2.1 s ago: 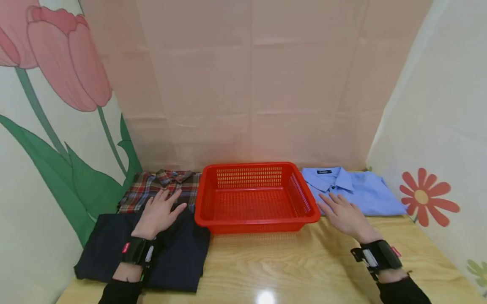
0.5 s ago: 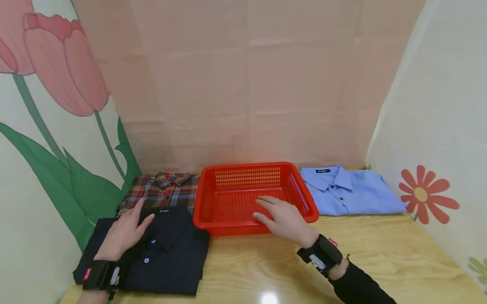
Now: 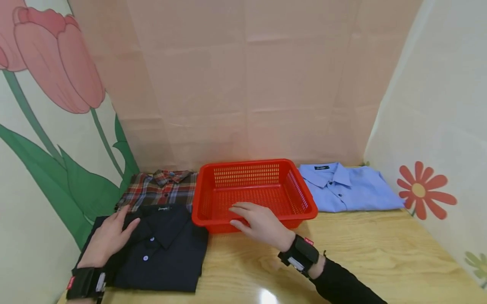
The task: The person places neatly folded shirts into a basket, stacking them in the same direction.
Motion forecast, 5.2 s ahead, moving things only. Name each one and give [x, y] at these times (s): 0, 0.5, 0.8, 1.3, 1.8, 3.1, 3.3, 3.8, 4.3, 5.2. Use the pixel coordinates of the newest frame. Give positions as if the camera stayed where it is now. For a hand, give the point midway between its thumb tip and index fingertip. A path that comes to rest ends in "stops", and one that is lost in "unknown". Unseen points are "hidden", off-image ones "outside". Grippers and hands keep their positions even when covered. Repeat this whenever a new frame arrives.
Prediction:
folded dark navy shirt: [149, 248] [149, 248] [149, 248] [149, 248] [149, 248] [148, 248] [147, 246] [144, 231] [155, 210] [198, 190]
left hand: [146, 212] [136, 219] [130, 225] [128, 234] [128, 237] [125, 244] [125, 240] [121, 223] [127, 209] [166, 186]
right hand: [242, 219] [222, 236] [210, 251] [211, 259] [209, 249] [182, 238] [178, 238] [177, 224] [197, 202] [243, 178]

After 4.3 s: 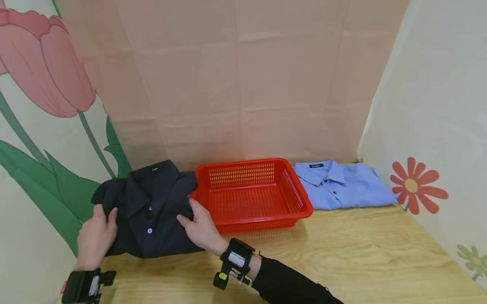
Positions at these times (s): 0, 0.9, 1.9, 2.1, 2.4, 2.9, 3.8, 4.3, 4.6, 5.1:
folded dark navy shirt: [149, 214] [193, 192] [227, 185] [234, 184] [239, 185] [247, 189] [247, 194] stops
left hand: [121, 213] [160, 189] [196, 176] [209, 179] [218, 183] [230, 189] [234, 199] [235, 200] [234, 197] [230, 209]
right hand: [192, 204] [239, 179] [272, 171] [278, 171] [284, 171] [290, 174] [292, 181] [293, 181] [289, 185] [287, 197]

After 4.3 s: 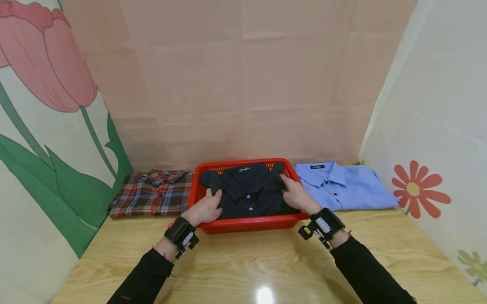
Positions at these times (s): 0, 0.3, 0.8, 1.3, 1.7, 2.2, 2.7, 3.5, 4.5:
left hand: [235, 200] [234, 196] [230, 209] [228, 212] [228, 212] [229, 199] [216, 193] [187, 204] [179, 213]
right hand: [294, 182] [290, 185] [288, 197] [288, 204] [286, 201] [285, 193] [271, 194] [248, 204] [216, 219]

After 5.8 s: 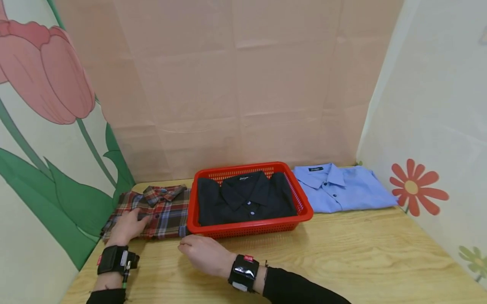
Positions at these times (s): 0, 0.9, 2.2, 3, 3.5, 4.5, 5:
folded plaid shirt: [149, 212] [150, 213] [151, 228] [147, 226] [148, 215] [163, 198] [173, 196]
left hand: [156, 214] [138, 221] [140, 229] [141, 219] [140, 201] [144, 192] [150, 188]
right hand: [195, 251] [190, 237] [188, 232] [179, 228] [179, 222] [200, 194] [214, 189]

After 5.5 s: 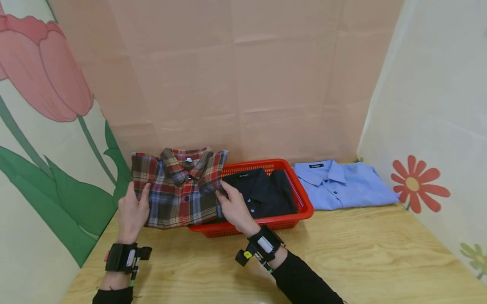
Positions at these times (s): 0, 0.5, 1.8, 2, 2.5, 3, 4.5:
folded plaid shirt: [180, 191] [198, 188] [198, 188] [197, 188] [208, 189] [212, 192] [215, 196]
left hand: [155, 183] [175, 179] [179, 178] [179, 178] [190, 184] [194, 184] [199, 191]
right hand: [226, 184] [243, 182] [245, 180] [245, 181] [256, 183] [259, 184] [264, 187]

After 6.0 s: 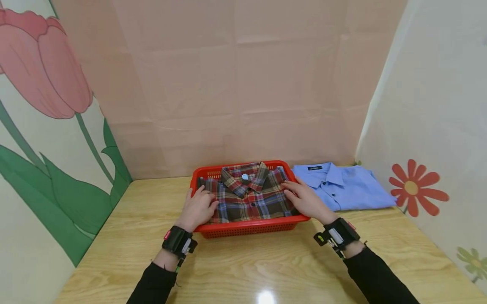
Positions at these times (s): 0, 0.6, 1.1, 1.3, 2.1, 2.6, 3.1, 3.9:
left hand: [230, 200] [228, 199] [240, 195] [253, 196] [293, 203] [314, 212] [327, 218] [331, 221]
right hand: [296, 188] [307, 179] [316, 177] [320, 180] [339, 187] [375, 191] [394, 195] unknown

